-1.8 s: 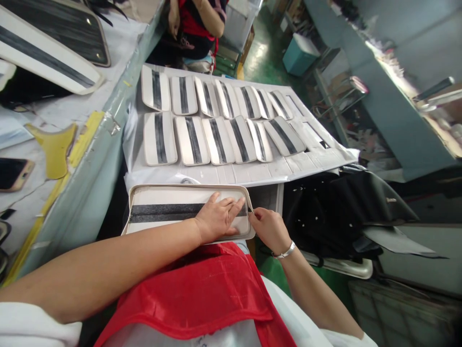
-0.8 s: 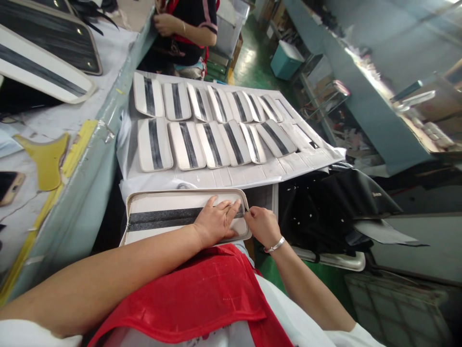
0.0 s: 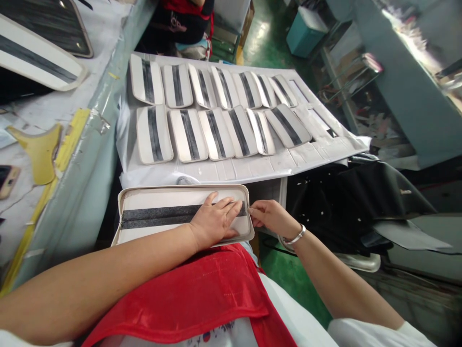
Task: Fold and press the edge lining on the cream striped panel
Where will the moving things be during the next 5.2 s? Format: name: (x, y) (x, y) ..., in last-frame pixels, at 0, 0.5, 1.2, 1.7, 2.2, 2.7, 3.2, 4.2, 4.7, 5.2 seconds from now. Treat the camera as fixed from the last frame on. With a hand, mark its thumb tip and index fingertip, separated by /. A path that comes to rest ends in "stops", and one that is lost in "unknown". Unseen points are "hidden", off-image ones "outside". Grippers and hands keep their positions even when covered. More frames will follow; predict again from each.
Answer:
cream panel with black center stripe: (185, 215) (182, 214) (196, 214) (189, 215) (191, 218) (192, 218) (193, 217) (195, 216) (199, 213) (200, 215)
left hand: (239, 231)/(241, 204) (240, 229)/(244, 202) (111, 199)/(112, 190) (122, 215)/(110, 220) (158, 200)/(161, 174) (181, 193)/(189, 185) (183, 191)/(192, 190) (198, 193)/(197, 194) (202, 196)/(200, 196) (223, 190)/(225, 187)
right hand: (246, 210)/(250, 217) (239, 211)/(251, 210) (241, 213)/(251, 217) (239, 208)/(251, 217) (231, 191)/(237, 192) (197, 187)/(196, 189) (200, 189)/(197, 190) (221, 190)/(211, 189) (220, 192)/(214, 191) (240, 186)/(232, 184)

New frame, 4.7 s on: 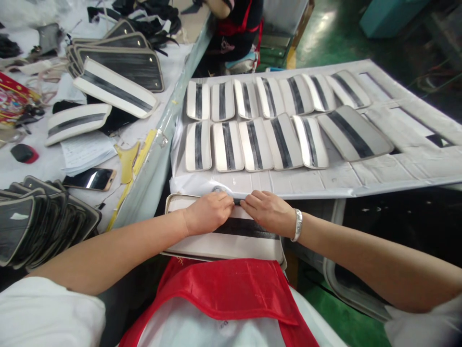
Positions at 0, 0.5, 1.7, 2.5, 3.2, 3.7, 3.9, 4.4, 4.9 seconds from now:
cream panel with black center stripe: (225, 227) (225, 230) (216, 230) (208, 229) (214, 228) (219, 231) (217, 231) (214, 240) (214, 236)
left hand: (230, 212)/(229, 211) (252, 209)/(255, 206) (184, 199)/(195, 191) (176, 205)/(187, 201) (184, 213)/(194, 202) (195, 217)/(205, 203) (197, 219)/(205, 208) (197, 249)/(210, 240) (201, 268)/(203, 262)
right hand: (249, 210)/(244, 207) (272, 208)/(263, 204) (211, 204)/(209, 199) (200, 207)/(198, 203) (221, 216)/(213, 204) (230, 219)/(223, 208) (226, 221)/(217, 209) (227, 268)/(223, 252) (217, 269)/(223, 268)

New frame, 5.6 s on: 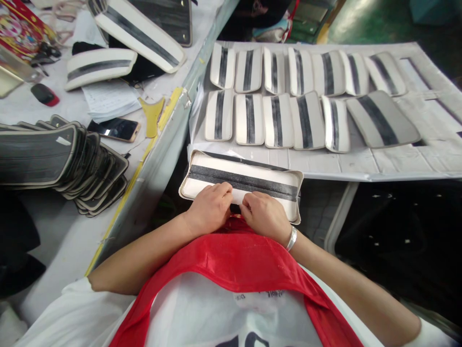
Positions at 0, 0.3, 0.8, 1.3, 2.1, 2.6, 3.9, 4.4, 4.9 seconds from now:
cream panel with black center stripe: (242, 184) (244, 184) (245, 186) (249, 186) (244, 186) (249, 188) (246, 188) (254, 188) (249, 188)
left hand: (228, 203)/(228, 204) (231, 204)/(236, 193) (239, 224)/(245, 212) (250, 223)/(255, 213) (267, 225)/(277, 215) (204, 210)/(204, 201) (197, 199)/(192, 174) (216, 204)/(200, 163) (163, 140)/(154, 128)
right hand: (244, 203)/(246, 208) (246, 202)/(248, 206) (269, 219)/(270, 220) (270, 213)/(272, 217) (289, 217)/(289, 223) (237, 214)/(233, 206) (266, 225)/(250, 214) unknown

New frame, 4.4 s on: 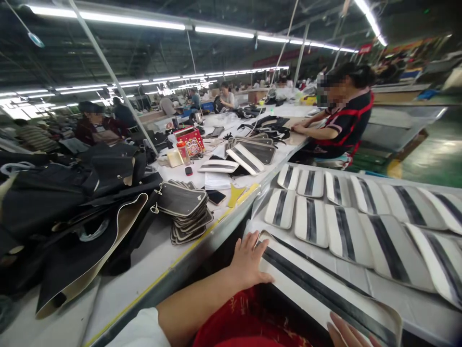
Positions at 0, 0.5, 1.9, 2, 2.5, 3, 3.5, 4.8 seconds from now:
cream panel with black center stripe: (318, 289) (313, 284) (321, 289) (338, 296) (320, 296) (323, 297) (319, 293) (323, 293)
yellow plastic scraper tool: (235, 195) (235, 195) (367, 307) outside outside outside outside outside
left hand: (273, 286)/(267, 241) (238, 213)/(236, 204) (352, 346)/outside outside/(410, 337) (423, 303)/(403, 311) (404, 284)/(403, 319) (403, 311)/(381, 316) (394, 316)/(385, 319)

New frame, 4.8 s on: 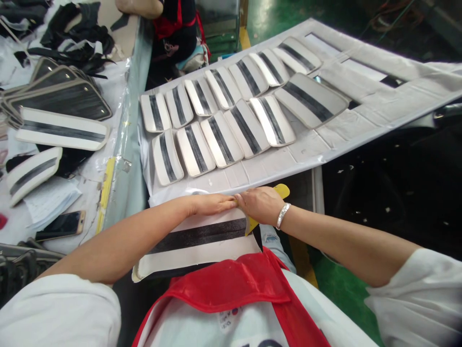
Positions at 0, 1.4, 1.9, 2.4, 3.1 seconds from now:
yellow plastic scraper tool: (261, 208) (269, 248) (266, 230) (207, 199) (167, 202)
left hand: (239, 206)/(242, 205) (246, 224)/(245, 195) unknown
right hand: (236, 198)/(246, 204) (249, 219)/(259, 231) (243, 217)/(249, 209) (183, 194)/(202, 195) (142, 204)/(161, 201)

